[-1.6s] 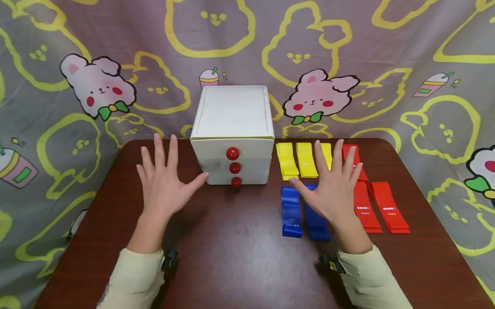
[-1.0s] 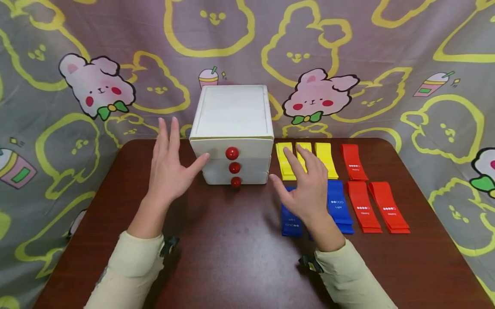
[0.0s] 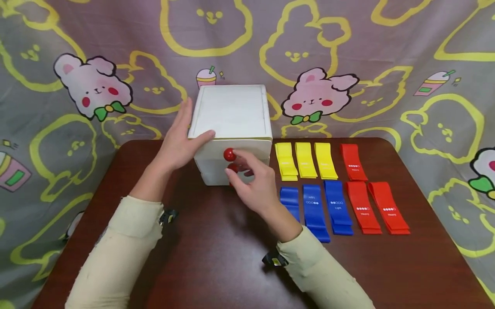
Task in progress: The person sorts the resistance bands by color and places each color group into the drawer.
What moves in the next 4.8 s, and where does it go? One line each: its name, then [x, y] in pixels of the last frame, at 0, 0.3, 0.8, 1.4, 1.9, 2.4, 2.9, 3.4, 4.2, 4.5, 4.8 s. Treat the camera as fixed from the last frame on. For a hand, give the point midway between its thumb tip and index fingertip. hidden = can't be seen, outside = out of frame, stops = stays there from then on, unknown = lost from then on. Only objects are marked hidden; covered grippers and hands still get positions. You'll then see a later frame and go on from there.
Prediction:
white drawer with red knob: [230, 149] [230, 149] [230, 150] [231, 154] [230, 159] [230, 163] [229, 170] [229, 176] [231, 180] stops
right hand: [229, 161] [227, 157] [228, 154] [229, 160] [229, 166] [230, 173] [230, 184] [229, 197] [232, 209] [248, 212] [280, 205]

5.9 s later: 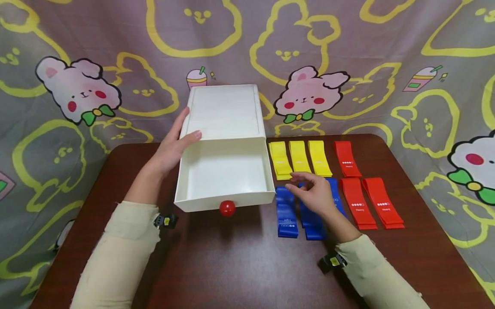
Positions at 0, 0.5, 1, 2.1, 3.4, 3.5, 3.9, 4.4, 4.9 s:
blue resistance band: [286, 211] [286, 211] [286, 210] [283, 206] [287, 174] [289, 171] [293, 154] [292, 128] [264, 115]
right hand: [289, 180] [287, 186] [286, 190] [291, 190] [306, 166] [309, 163] [315, 144] [321, 115] [297, 97]

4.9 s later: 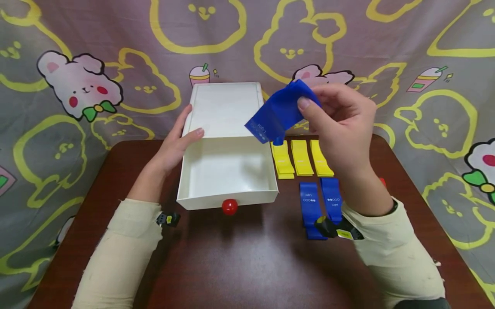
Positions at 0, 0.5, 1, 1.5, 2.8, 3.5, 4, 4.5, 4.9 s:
blue resistance band: [278, 113] [222, 142] [209, 168] [221, 170] [232, 169] stops
right hand: [304, 96] [238, 127] [215, 150] [228, 149] [247, 146] [273, 138] [292, 147] [302, 159] [308, 167]

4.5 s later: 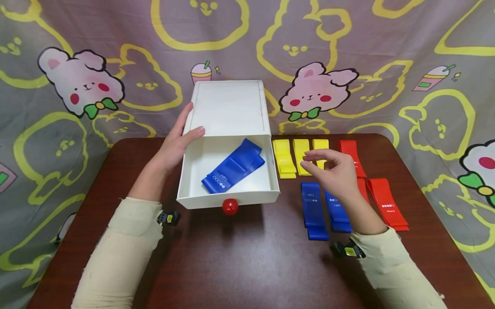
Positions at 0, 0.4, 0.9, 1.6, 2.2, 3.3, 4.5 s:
blue resistance band: [313, 210] [313, 210] [313, 210] [314, 211] [315, 212] [306, 197] [321, 137]
right hand: [305, 159] [310, 167] [310, 178] [310, 185] [310, 188] [312, 179] [335, 126]

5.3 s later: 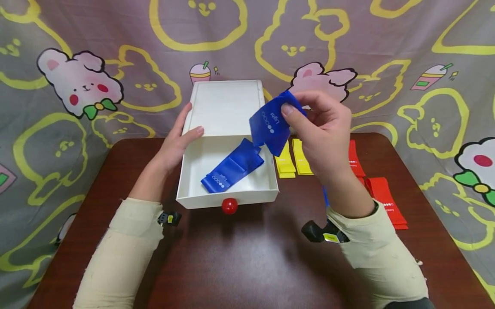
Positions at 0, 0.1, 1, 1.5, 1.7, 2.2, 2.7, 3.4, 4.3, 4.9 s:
blue resistance band: [271, 123] [260, 123] [214, 165] [227, 159] [234, 158] stops
right hand: [286, 102] [273, 104] [221, 149] [242, 142] [248, 140] [253, 141] [261, 139] [299, 140] [332, 162] [332, 175]

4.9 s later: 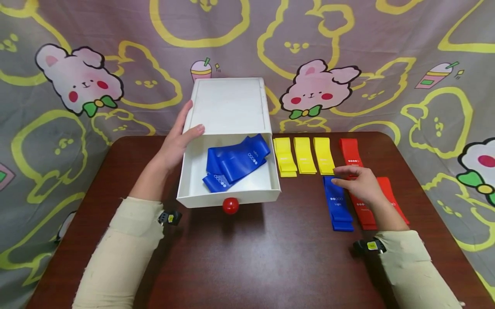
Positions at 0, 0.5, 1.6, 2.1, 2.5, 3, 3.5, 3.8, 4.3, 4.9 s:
blue resistance band: [338, 203] [338, 204] [338, 204] [337, 198] [331, 185] [332, 163] [335, 135] [325, 122] [286, 125] [213, 161]
right hand: [334, 174] [336, 178] [337, 183] [342, 179] [346, 171] [353, 153] [363, 124] [358, 104] [307, 103] [222, 140]

